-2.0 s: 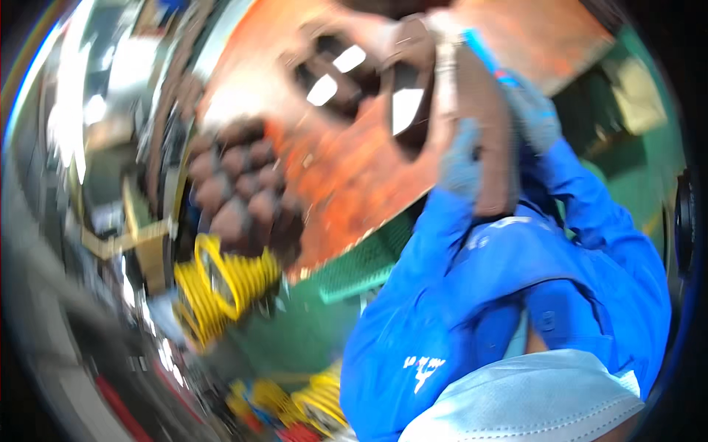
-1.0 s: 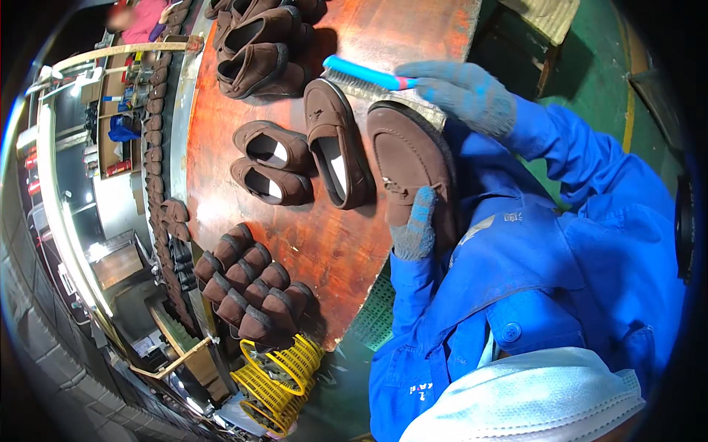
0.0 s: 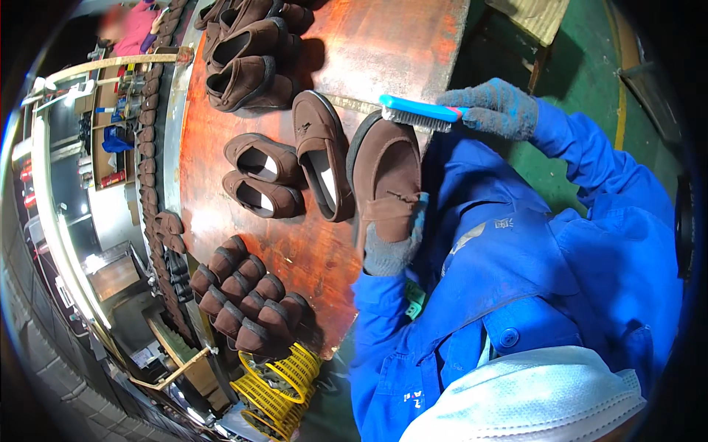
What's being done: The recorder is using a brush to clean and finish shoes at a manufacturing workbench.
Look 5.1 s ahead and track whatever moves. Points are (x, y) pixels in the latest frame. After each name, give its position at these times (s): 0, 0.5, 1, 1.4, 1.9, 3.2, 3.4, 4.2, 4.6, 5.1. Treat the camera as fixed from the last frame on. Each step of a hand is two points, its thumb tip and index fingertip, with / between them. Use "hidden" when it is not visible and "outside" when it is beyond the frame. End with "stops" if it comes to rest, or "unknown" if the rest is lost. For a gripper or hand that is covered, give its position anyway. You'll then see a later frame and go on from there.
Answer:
blue hand brush: (420, 112) (393, 125) (422, 115) (384, 168) (378, 193) (372, 218) (407, 181) (473, 129) (375, 202) (365, 173)
brown suede loafer: (386, 182) (377, 193) (397, 183) (396, 195) (397, 200) (382, 223) (385, 204) (387, 202) (349, 221) (330, 218)
left hand: (419, 197)/(412, 196) (414, 163)/(407, 155) (435, 161)/(415, 143) (440, 160)/(419, 142) (443, 160)/(425, 144) (408, 206)/(395, 189) (408, 209)/(397, 195) (358, 235)/(356, 213) (349, 237)/(332, 216) (379, 210)/(344, 186)
right hand: (465, 116)/(440, 103) (433, 102)/(402, 96) (462, 96)/(430, 88) (412, 131)/(382, 137) (412, 159)/(383, 167) (411, 193)/(389, 194) (446, 155)/(414, 160) (514, 124)/(488, 108) (421, 190)/(391, 177) (426, 157)/(381, 143)

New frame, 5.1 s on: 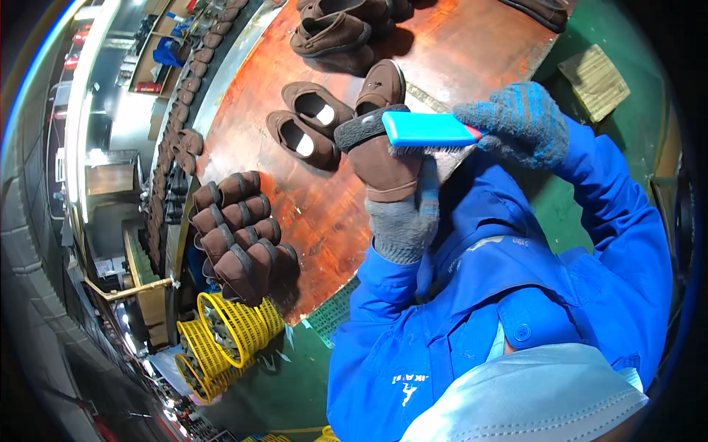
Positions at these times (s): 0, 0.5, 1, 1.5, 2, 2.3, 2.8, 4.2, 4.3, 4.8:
blue hand brush: (429, 130) (455, 134) (401, 163) (439, 149) (405, 183) (470, 148) (384, 180) (513, 161) (522, 132) (427, 156)
brown suede loafer: (383, 157) (399, 175) (354, 181) (387, 189) (382, 210) (382, 182) (367, 189) (374, 180) (352, 182) (423, 174)
left hand: (428, 167)/(407, 135) (442, 171)/(432, 144) (385, 189)/(362, 167) (451, 162)/(447, 153) (452, 190)/(446, 178) (438, 207)/(431, 193) (426, 191)/(416, 167) (405, 186)/(371, 168) (407, 190)/(377, 165) (441, 175)/(442, 171)
right hand: (480, 139)/(453, 110) (485, 145)/(463, 129) (439, 175)/(414, 150) (476, 153)/(452, 133) (441, 176)/(417, 160) (497, 150)/(478, 131) (433, 188)/(413, 175) (545, 180)/(534, 161) (553, 159)/(546, 135) (474, 158)/(455, 141)

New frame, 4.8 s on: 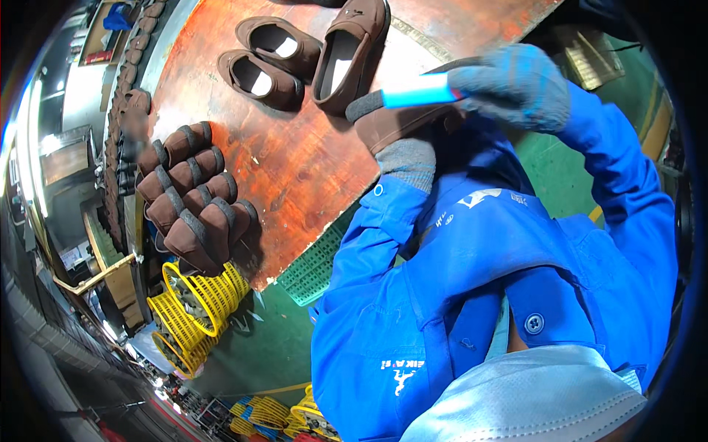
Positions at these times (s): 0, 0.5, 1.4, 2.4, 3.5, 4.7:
blue hand brush: (420, 92) (513, 68) (484, 35) (478, 9) (352, 100) (346, 122)
brown suede loafer: (404, 116) (419, 100) (445, 14) stops
brown suede loafer: (350, 53) (350, 53) (348, 35) (349, 53) (364, 104) (355, 109)
left hand: (427, 118)/(427, 113) (416, 134)/(414, 123) (321, 73)/(320, 81) (326, 103)/(330, 108) (363, 160)/(367, 158) (416, 173)/(343, 165)
right hand: (477, 100)/(456, 77) (557, 77)/(542, 60) (503, 60)/(498, 47) (500, 36)/(497, 21) (405, 104)/(375, 89) (403, 118)/(371, 109)

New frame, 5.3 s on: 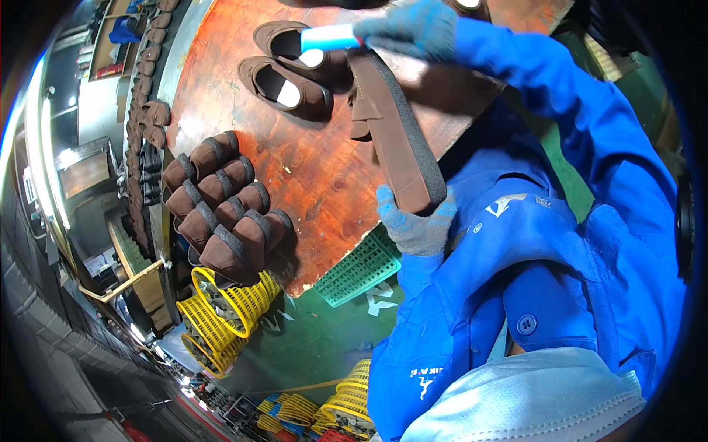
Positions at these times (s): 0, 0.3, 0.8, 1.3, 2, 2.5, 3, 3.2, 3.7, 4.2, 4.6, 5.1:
blue hand brush: (333, 39) (382, 147) (379, 140) (336, 54) (361, 59) (408, 89) (376, 86) (346, 31) (417, 106) (431, 102) (418, 58) (440, 59)
brown suede loafer: (394, 127) (388, 132) (392, 143) (392, 145) (383, 138) (379, 159) (378, 156) (419, 163) (396, 151) (413, 153) (400, 159) (392, 132)
left hand: (448, 195)/(380, 185) (450, 198)/(382, 193) (453, 205)/(383, 202) (440, 216)/(379, 211) (406, 147)/(383, 140) (361, 156)/(349, 137) (395, 163)/(388, 149) (421, 176)/(411, 155) (394, 158)/(383, 135) (421, 165)/(411, 147) (393, 169)/(381, 146) (428, 164)/(420, 139)
right hand: (379, 55)/(362, 49) (437, 145)/(407, 136) (436, 136)/(406, 131) (376, 55)/(359, 46) (387, 81)/(378, 55) (451, 116)/(428, 108) (430, 114)/(409, 93) (402, 79)/(383, 55) (463, 136)/(440, 113) (471, 139)/(449, 113) (474, 103)/(451, 77) (482, 87)/(460, 70)

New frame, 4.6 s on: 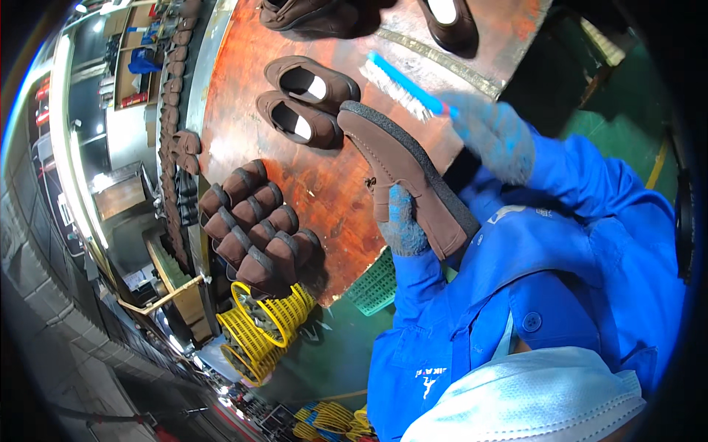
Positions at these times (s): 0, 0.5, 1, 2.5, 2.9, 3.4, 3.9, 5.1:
blue hand brush: (405, 86) (429, 81) (396, 139) (484, 92) (466, 87) (363, 188) (362, 169) (418, 171)
brown suede loafer: (406, 177) (397, 153) (393, 184) (405, 162) (397, 174) (350, 209) (339, 209) (385, 174)
left hand: (399, 187)/(389, 166) (432, 180)/(423, 156) (452, 163)/(447, 139) (435, 158)/(422, 132) (358, 217)/(357, 187) (330, 228)/(322, 197) (374, 186)/(354, 157) (464, 163)/(450, 131)
right hand: (460, 122)/(439, 99) (470, 103)/(451, 88) (435, 128)/(414, 109) (515, 102)/(497, 77) (501, 105)/(486, 78) (404, 183)/(381, 156) (417, 165)/(376, 133) (468, 168)/(443, 148)

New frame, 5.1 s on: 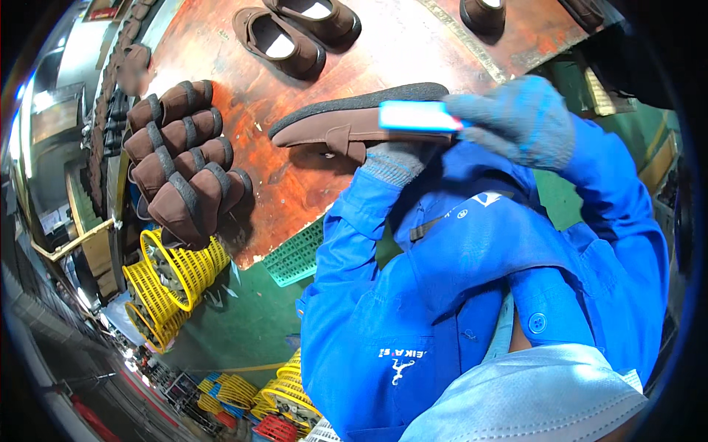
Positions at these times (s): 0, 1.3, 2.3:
blue hand brush: (420, 118) (408, 95) outside
brown suede loafer: (482, 14) (482, 14) outside
brown suede loafer: (356, 124) (341, 103) (426, 15)
left hand: (447, 137)/(442, 103) (242, 150)/(268, 86) (443, 78)/(445, 64)
right hand: (477, 133)/(459, 103) (469, 121)/(456, 89) (511, 7)/(518, 4)

